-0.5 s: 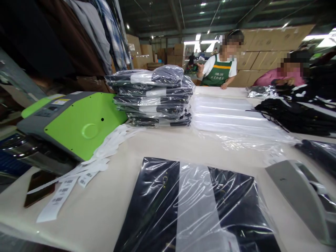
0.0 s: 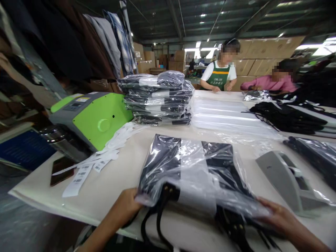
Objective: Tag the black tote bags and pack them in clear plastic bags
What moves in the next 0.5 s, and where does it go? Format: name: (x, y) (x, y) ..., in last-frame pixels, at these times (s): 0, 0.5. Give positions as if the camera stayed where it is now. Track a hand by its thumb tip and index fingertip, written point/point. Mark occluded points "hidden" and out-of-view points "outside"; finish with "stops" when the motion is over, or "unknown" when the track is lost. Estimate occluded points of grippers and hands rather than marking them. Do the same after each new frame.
clear plastic bag: (195, 174) (198, 164)
left hand: (149, 198)/(147, 203) (138, 180)/(140, 179)
right hand: (250, 202)/(247, 195) (222, 227)/(215, 219)

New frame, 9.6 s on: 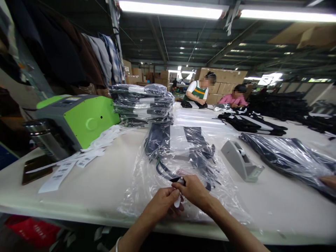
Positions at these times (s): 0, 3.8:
black tote bag with white paper band: (180, 146) (178, 158)
left hand: (181, 189)/(181, 198) (159, 133)/(153, 129)

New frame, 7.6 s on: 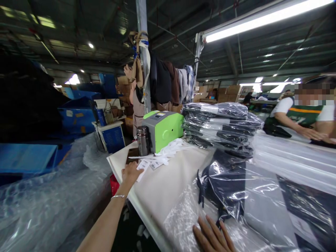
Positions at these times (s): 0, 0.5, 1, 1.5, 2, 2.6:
white barcode label: (142, 167) (194, 213) (232, 248) outside outside outside
left hand: (143, 169)/(139, 169) (198, 219)/(193, 216) outside/(233, 241) outside/(212, 204) outside outside

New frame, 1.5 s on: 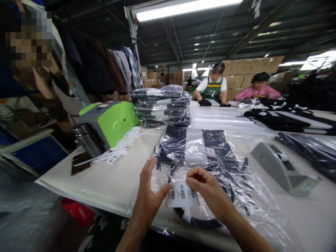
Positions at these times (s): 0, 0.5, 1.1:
white barcode label: (182, 194) (199, 197) (190, 178)
left hand: (170, 182)/(158, 162) (190, 195)/(185, 198) (185, 182)/(180, 184)
right hand: (186, 178)/(189, 178) (184, 178)/(182, 173) (187, 184)/(188, 183)

